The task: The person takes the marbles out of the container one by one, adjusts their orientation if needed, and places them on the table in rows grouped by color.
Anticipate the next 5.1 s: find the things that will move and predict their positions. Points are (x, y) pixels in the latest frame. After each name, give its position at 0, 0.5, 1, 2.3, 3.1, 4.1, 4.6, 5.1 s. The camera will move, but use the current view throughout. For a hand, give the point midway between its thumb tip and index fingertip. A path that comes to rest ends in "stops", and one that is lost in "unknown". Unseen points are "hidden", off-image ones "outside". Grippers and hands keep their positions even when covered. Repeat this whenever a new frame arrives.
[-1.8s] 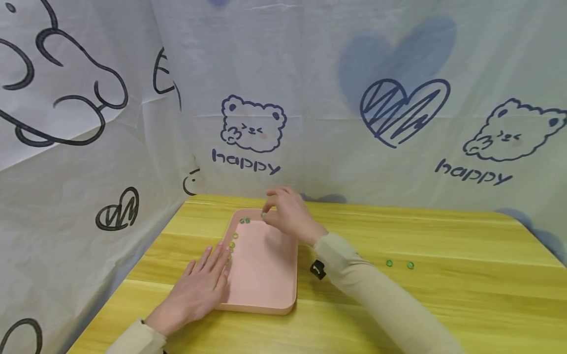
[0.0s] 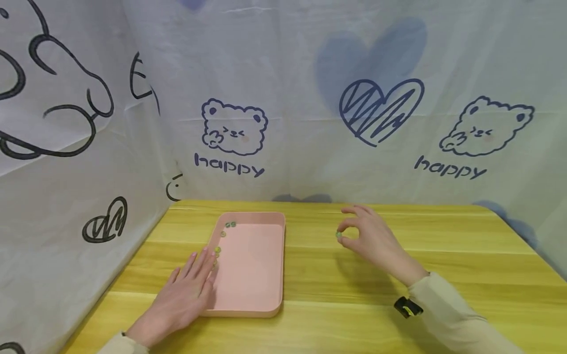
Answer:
green glass marble: (338, 235) (368, 241) (393, 247) (417, 261) stops
right hand: (333, 234) (362, 240) (385, 245) (406, 258) stops

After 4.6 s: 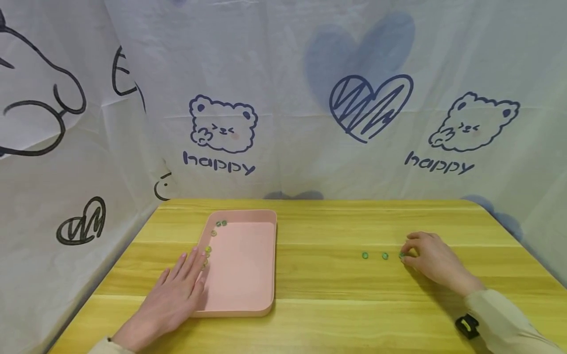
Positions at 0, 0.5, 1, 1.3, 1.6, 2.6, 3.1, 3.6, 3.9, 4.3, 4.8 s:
right hand: (393, 253) (395, 255) (394, 254) (390, 249) (375, 244) (299, 227) (262, 221) (236, 215) (226, 215) (221, 218) (218, 222)

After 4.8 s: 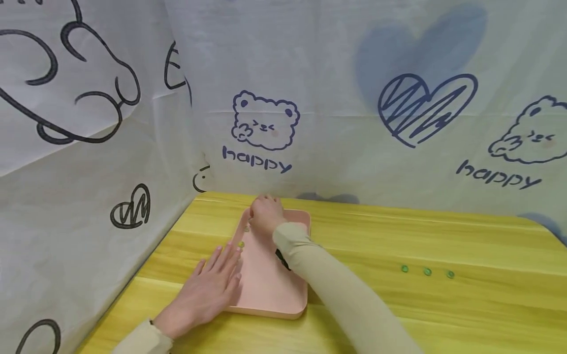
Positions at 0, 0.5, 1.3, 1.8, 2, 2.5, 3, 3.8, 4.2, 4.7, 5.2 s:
green glass marble: hidden hidden hidden hidden hidden (274, 211) (295, 219) (335, 228) (353, 234) (383, 240) (410, 249)
right hand: (252, 218) (251, 219) (255, 216) (264, 211) (267, 209) (273, 211) (292, 218) (330, 226) (347, 233) (375, 238) (401, 246)

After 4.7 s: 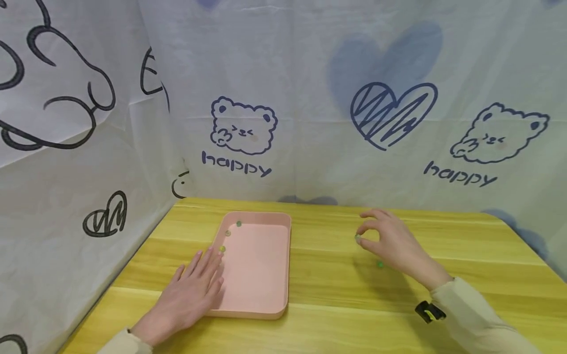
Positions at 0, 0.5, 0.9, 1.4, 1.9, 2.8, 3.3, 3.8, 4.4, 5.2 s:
green glass marble: (358, 238) (383, 245) (403, 251) (422, 254) (439, 261) (445, 270) (443, 270) (442, 269) (441, 268) hidden
right hand: (351, 237) (375, 244) (393, 248) (412, 252) (428, 258) (434, 267) (432, 268) (431, 267) (430, 266) (426, 260)

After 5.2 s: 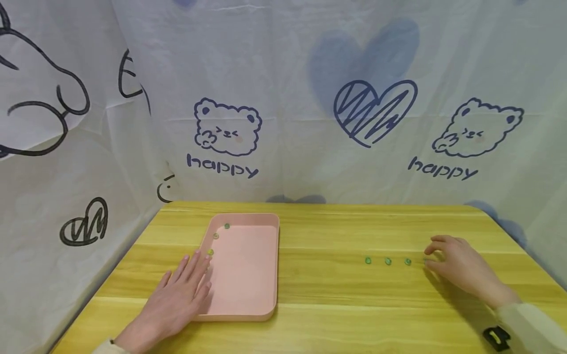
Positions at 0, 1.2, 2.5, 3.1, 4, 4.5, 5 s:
right hand: (413, 255) (331, 235) (256, 221) (240, 221) (234, 222) (231, 221) (226, 222)

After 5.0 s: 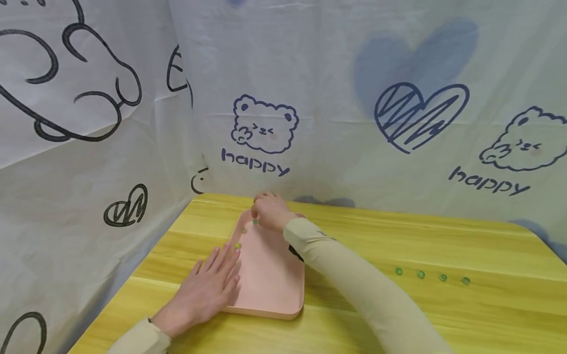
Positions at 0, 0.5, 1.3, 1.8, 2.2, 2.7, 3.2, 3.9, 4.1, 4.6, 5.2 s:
green glass marble: (255, 222) (255, 222) hidden hidden hidden (273, 217) (295, 218) (330, 227) (341, 229) (363, 233) (398, 242)
right hand: (256, 217) (255, 218) (254, 217) (254, 215) (256, 215) (270, 214) (292, 217) (324, 224) (334, 225) (356, 230) (389, 239)

